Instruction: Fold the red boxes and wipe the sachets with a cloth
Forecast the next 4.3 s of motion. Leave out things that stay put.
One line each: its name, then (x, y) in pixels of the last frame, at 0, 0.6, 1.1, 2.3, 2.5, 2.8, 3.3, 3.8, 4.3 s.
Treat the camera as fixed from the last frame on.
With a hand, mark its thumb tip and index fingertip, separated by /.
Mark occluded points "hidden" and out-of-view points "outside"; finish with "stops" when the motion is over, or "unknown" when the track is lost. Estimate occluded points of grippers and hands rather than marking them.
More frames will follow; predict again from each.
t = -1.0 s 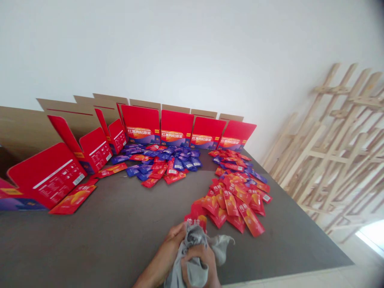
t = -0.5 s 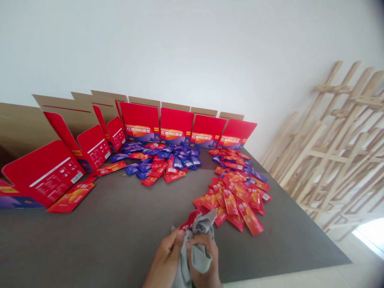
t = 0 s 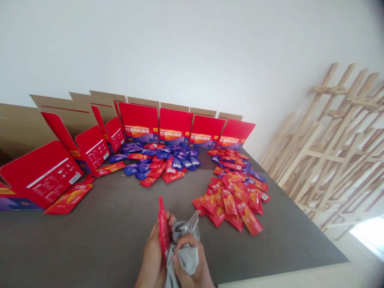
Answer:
gray cloth: (184, 248) (192, 256) (191, 255) (181, 259) (181, 259) (181, 261) (182, 241) (191, 235) (188, 242)
red sachet: (163, 230) (203, 207) hidden (238, 190) stops
red sachet: (149, 181) (149, 181) (149, 181) (149, 179) (147, 180) (153, 197) (171, 218) (179, 226) (171, 228)
left hand: (170, 215)/(169, 224) (206, 188)/(203, 198) unknown
right hand: (175, 258)/(174, 254) (203, 248)/(203, 250) (189, 260)/(187, 253) (188, 258)/(187, 255) (189, 257)/(187, 253) (189, 254)/(187, 251) (189, 231)/(191, 231) (192, 229)/(193, 230) (181, 243)/(183, 243)

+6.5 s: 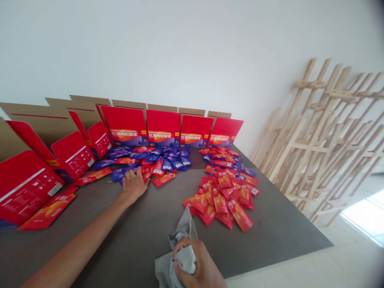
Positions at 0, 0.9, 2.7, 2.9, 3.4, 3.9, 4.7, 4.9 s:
gray cloth: (178, 254) (172, 249) (195, 246) (192, 249) (185, 248) stops
red sachet: (146, 174) (156, 221) (171, 247) (164, 221) (209, 155) (228, 173) stops
left hand: (147, 177)/(140, 168) (152, 243)/(156, 217) (163, 245)/(171, 235) (161, 213)/(164, 209) (202, 165)/(205, 158) (222, 175)/(225, 170) (162, 174)/(160, 167) (157, 177)/(158, 173)
right hand: (179, 267)/(175, 257) (163, 260)/(162, 255) (197, 239)/(198, 245) (195, 246)/(198, 252) (186, 252)/(187, 253) (187, 251)/(187, 256) (187, 250)/(188, 255) (189, 249)/(190, 253)

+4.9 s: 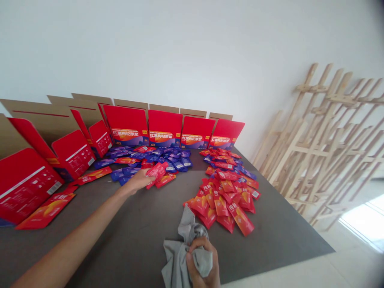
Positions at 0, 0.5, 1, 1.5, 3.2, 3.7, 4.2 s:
gray cloth: (187, 251) (178, 238) (190, 233) (171, 245) (185, 248) stops
red sachet: (156, 174) (165, 219) (170, 237) (159, 222) hidden (219, 167) (219, 167)
left hand: (158, 178)/(158, 174) (158, 231)/(162, 224) (174, 244)/(168, 224) (158, 230)/(168, 228) unknown
right hand: (189, 253)/(190, 256) (168, 245)/(168, 246) (190, 231)/(192, 235) (164, 257)/(159, 254) (184, 258)/(185, 261) (186, 257)/(186, 261) (187, 255)/(188, 258)

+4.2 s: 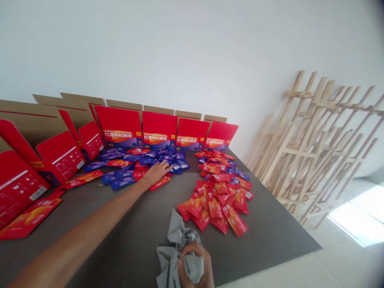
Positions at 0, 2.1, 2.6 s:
gray cloth: (179, 253) hidden (162, 258)
blue sachet: (166, 168) (146, 247) (149, 230)
left hand: (165, 172)/(173, 169) (153, 239)/(151, 226) (151, 240)/(156, 239)

